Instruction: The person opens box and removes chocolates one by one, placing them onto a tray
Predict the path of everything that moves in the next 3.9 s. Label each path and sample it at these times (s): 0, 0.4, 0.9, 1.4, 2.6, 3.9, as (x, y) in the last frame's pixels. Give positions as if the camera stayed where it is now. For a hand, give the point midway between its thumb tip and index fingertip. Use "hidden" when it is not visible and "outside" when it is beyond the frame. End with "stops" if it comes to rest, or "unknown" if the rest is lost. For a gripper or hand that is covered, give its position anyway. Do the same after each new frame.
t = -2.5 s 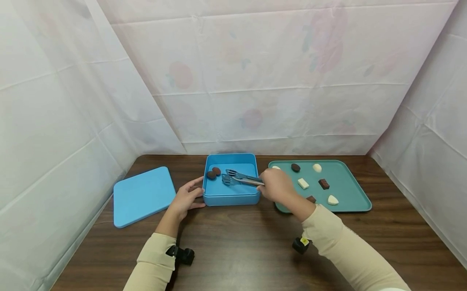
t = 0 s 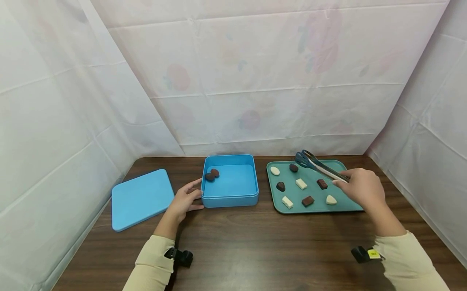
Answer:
metal tongs with blue tips: (324, 168) (337, 168) (345, 171) (348, 174) (350, 175) (325, 172)
brown heart-shaped chocolate: (301, 158) (316, 157) (326, 160) (330, 166) (333, 167) hidden
right hand: (332, 179) (344, 181) (352, 183) (354, 185) (359, 188) (334, 184)

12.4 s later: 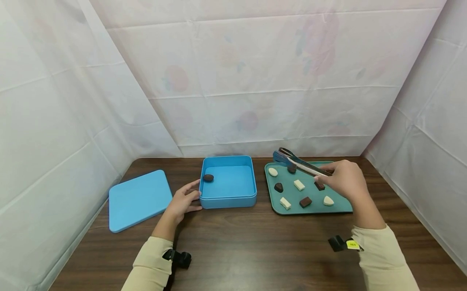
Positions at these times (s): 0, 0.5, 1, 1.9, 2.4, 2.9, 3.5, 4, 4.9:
metal tongs with blue tips: (303, 165) (320, 168) (335, 172) (360, 185) (365, 191) (365, 192) (361, 187) (342, 184) (312, 178)
brown oval chocolate: (281, 155) (297, 157) (313, 162) (337, 173) (343, 181) (341, 183) stops
right hand: (313, 175) (329, 180) (347, 184) (372, 198) (376, 205) (376, 207) (372, 199) (354, 195) (320, 190)

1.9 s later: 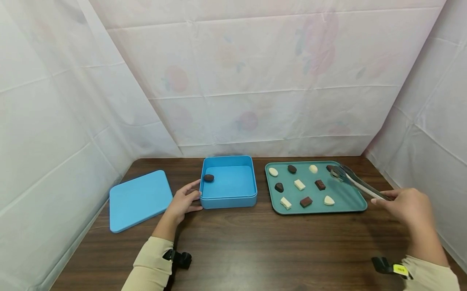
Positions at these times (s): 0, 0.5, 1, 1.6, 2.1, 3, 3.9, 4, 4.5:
metal tongs with blue tips: (360, 184) (366, 190) (365, 192) (362, 187) (342, 184) (312, 178) (285, 179) (282, 180) (270, 178)
brown oval chocolate: (338, 172) (343, 181) (342, 183) stops
right hand: (373, 198) (377, 205) (377, 206) (373, 199) (355, 195) (321, 190) (293, 189) (291, 188) (280, 187)

